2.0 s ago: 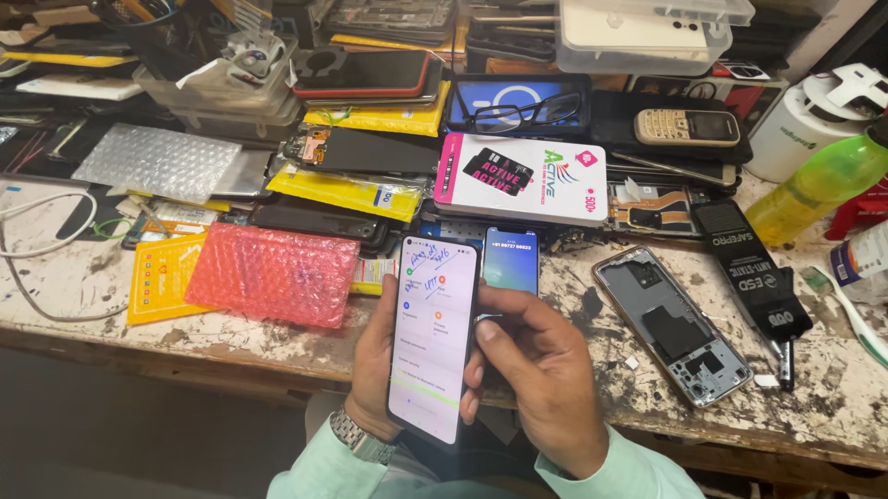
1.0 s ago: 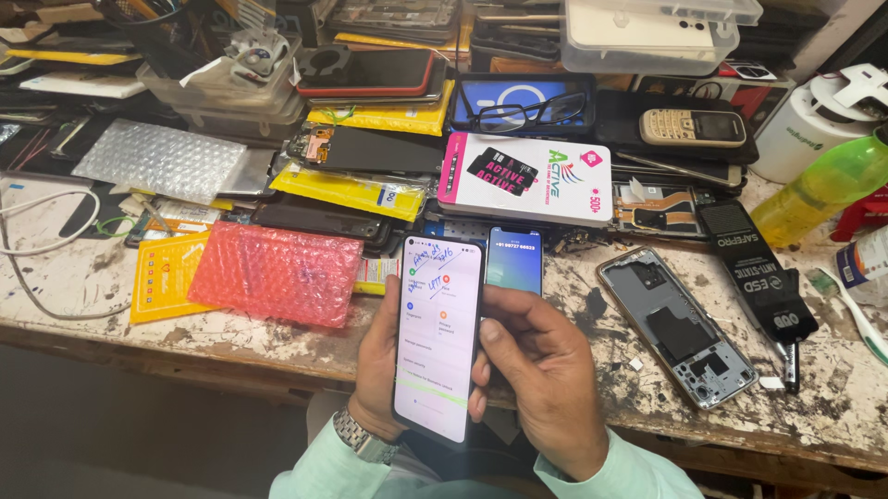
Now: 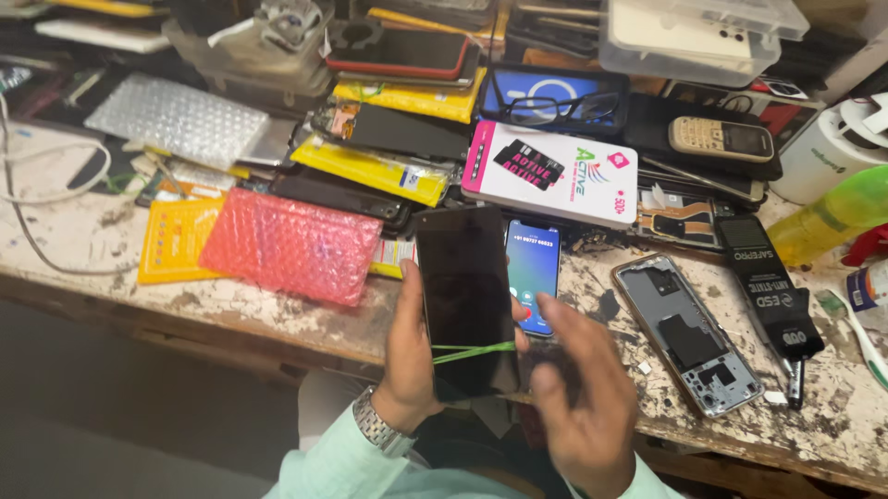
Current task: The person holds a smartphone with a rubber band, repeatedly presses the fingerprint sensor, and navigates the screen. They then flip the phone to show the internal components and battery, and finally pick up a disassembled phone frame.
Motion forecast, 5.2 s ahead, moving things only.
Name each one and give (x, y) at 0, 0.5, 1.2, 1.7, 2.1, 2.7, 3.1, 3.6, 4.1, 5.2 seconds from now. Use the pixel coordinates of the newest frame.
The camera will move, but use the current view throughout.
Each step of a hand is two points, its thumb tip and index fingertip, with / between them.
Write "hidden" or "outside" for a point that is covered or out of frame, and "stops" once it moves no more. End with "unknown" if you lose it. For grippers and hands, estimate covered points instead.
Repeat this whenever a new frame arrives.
left hand: (399, 264)/(500, 268) (390, 268)/(487, 263) (388, 267)/(483, 261) (390, 271)/(483, 272) (392, 269)/(491, 278) (393, 269)/(486, 271) stops
right hand: (538, 365)/(551, 307) (474, 442)/(495, 358) (473, 454)/(493, 367) (461, 443)/(474, 365) (462, 443)/(477, 367) (464, 445)/(479, 366) (466, 445)/(478, 368) (483, 454)/(507, 356) (471, 456)/(494, 365) (464, 450)/(481, 368)

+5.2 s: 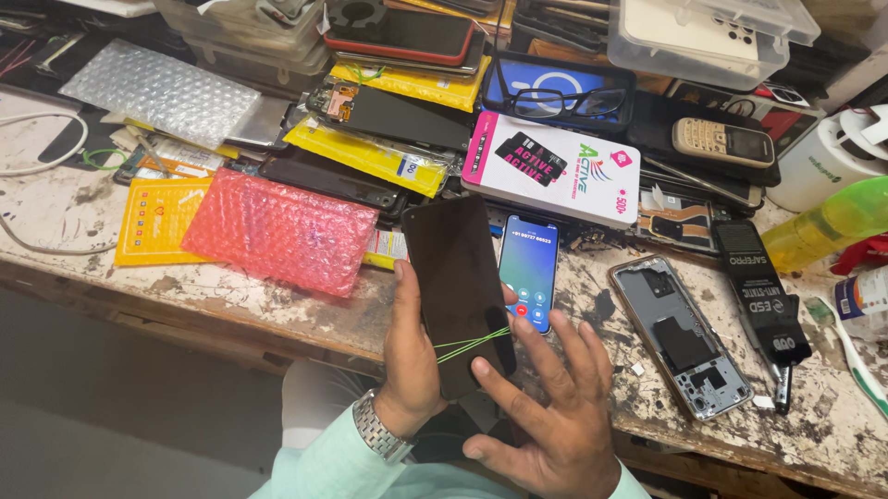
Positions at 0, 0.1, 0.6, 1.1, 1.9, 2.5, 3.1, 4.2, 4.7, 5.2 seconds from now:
smartphone with green rubber band: (459, 298) (458, 297) (459, 297) (458, 297) (463, 324) (466, 326) stops
left hand: (394, 265)/(488, 265) (395, 265)/(488, 265) (394, 268)/(487, 260) (394, 266)/(488, 265) (418, 256)/(512, 285) (421, 255)/(518, 290) (422, 256)/(515, 286) stops
right hand: (462, 451)/(480, 367) (462, 449)/(480, 368) (466, 454)/(498, 361) (466, 454)/(512, 360) (542, 331)/(515, 289) (526, 321)/(506, 281) stops

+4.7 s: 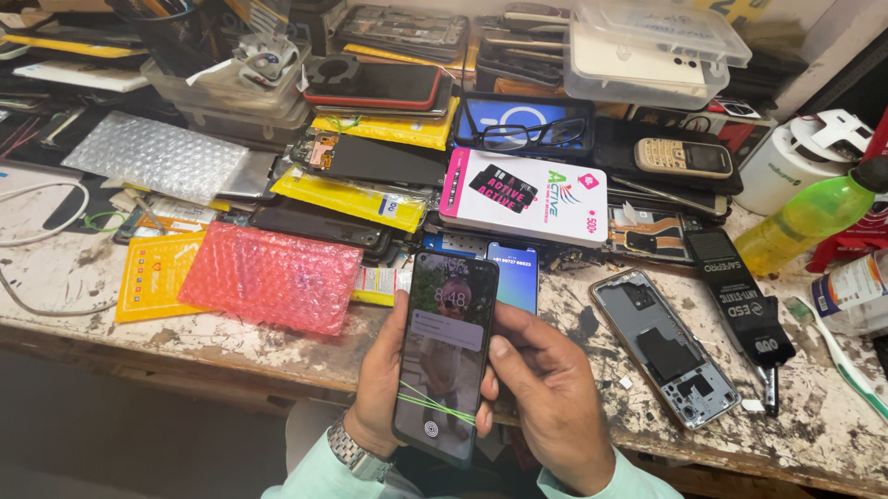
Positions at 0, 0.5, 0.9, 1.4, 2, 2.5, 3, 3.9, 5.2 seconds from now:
smartphone with green rubber band: (444, 358) (445, 358) (449, 357) (434, 324) (435, 324) (433, 329) (437, 329) stops
left hand: (396, 295)/(487, 324) (395, 297)/(486, 318) (398, 299)/(489, 322) (369, 301)/(463, 294) (370, 305)/(463, 301) (370, 310)/(462, 300) (376, 310)/(459, 297) (381, 310)/(463, 298) (374, 306)/(467, 302)
right hand: (497, 346)/(477, 310) (497, 344)/(478, 307) (506, 344)/(484, 306) (482, 437)/(492, 371) (461, 461)/(463, 387) (468, 460)/(484, 373) (420, 439)/(444, 323) (437, 416)/(474, 302) (455, 462)/(489, 365)

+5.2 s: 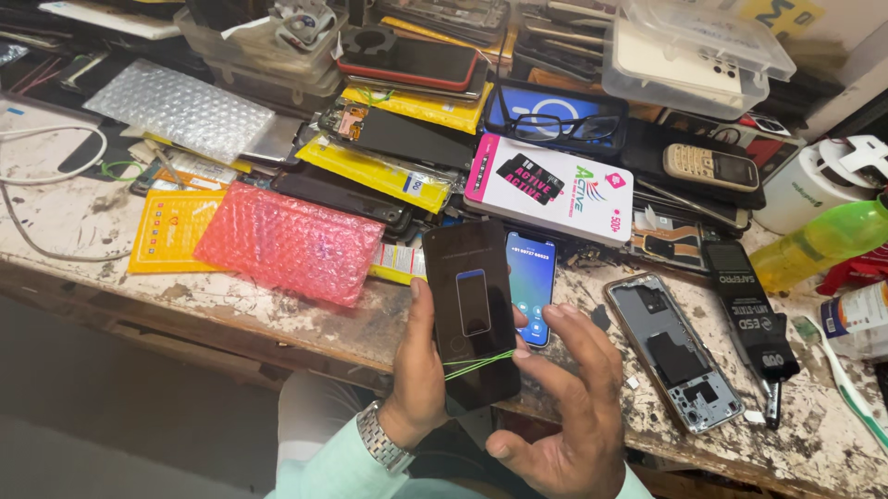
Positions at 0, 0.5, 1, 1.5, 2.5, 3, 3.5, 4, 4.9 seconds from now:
left hand: (408, 282)/(501, 288) (416, 281)/(509, 297) (404, 284)/(500, 284) (406, 286)/(500, 291) (407, 287)/(496, 281) (404, 286)/(495, 280) (402, 278)/(496, 266) (402, 278)/(498, 268) (418, 272)/(512, 304)
right hand: (485, 443)/(524, 351) (489, 457)/(520, 354) (481, 470)/(503, 385) (474, 466)/(488, 387) (488, 467)/(490, 391) (512, 466)/(505, 383) (506, 487)/(510, 399) (514, 479)/(510, 398) (569, 380)/(576, 331)

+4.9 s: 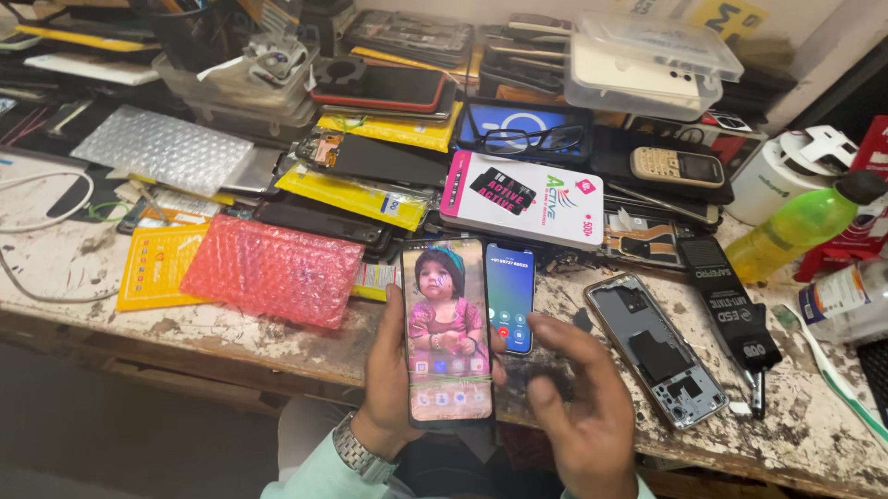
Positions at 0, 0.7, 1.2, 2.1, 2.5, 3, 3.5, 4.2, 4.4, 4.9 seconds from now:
smartphone with green rubber band: (448, 333) (456, 349) (452, 345) (452, 345) (452, 348) (453, 348) (459, 348) (423, 313) stops
left hand: (389, 287)/(481, 312) (417, 282)/(502, 311) (412, 283)/(492, 309) (410, 284)/(491, 329) (406, 286)/(490, 328) (407, 288)/(494, 312) (407, 293)/(499, 313) (360, 295)/(454, 290) (362, 295)/(459, 296) (357, 296)/(453, 291)
right hand: (536, 379)/(542, 332) (511, 335)/(486, 300) (505, 338)/(487, 299) (502, 336)/(486, 300) (505, 335)/(486, 304) (506, 333)/(484, 300) (520, 335)/(500, 299) (450, 452)/(455, 373) (448, 450)/(453, 370) (458, 451)/(476, 358)

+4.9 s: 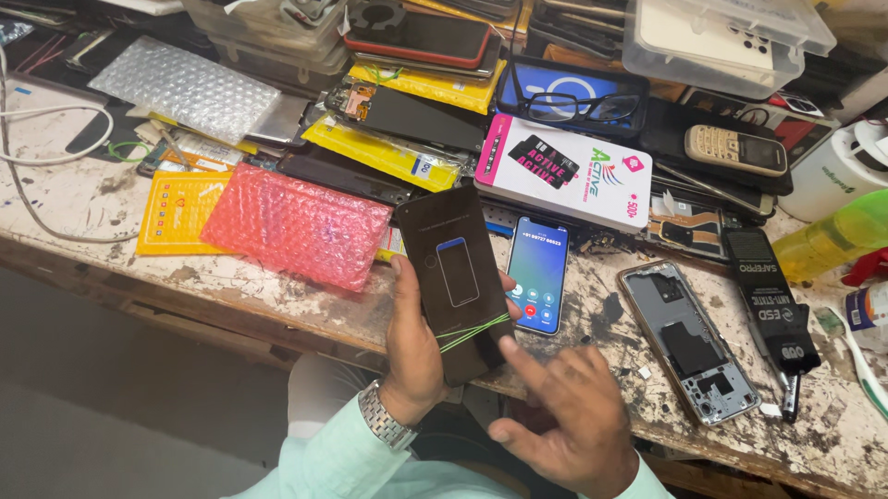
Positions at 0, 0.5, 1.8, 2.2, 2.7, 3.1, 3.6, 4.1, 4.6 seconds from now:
smartphone with green rubber band: (455, 284) (467, 286) (471, 295) (469, 291) (475, 290) (465, 290) (463, 287) stops
left hand: (389, 260)/(491, 264) (402, 259)/(501, 268) (408, 266)/(474, 252) (407, 262)/(498, 264) (410, 265)/(495, 265) (400, 263)/(500, 270) (398, 261)/(495, 263) (397, 261)/(495, 264) (390, 260)/(491, 265)
right hand: (485, 430)/(511, 338) (462, 408)/(496, 313) (475, 395)/(524, 288) (488, 419)/(520, 322) (460, 439)/(486, 335) (486, 448)/(519, 344) (466, 438)/(486, 360) (468, 439)/(484, 363) (483, 451)/(506, 352)

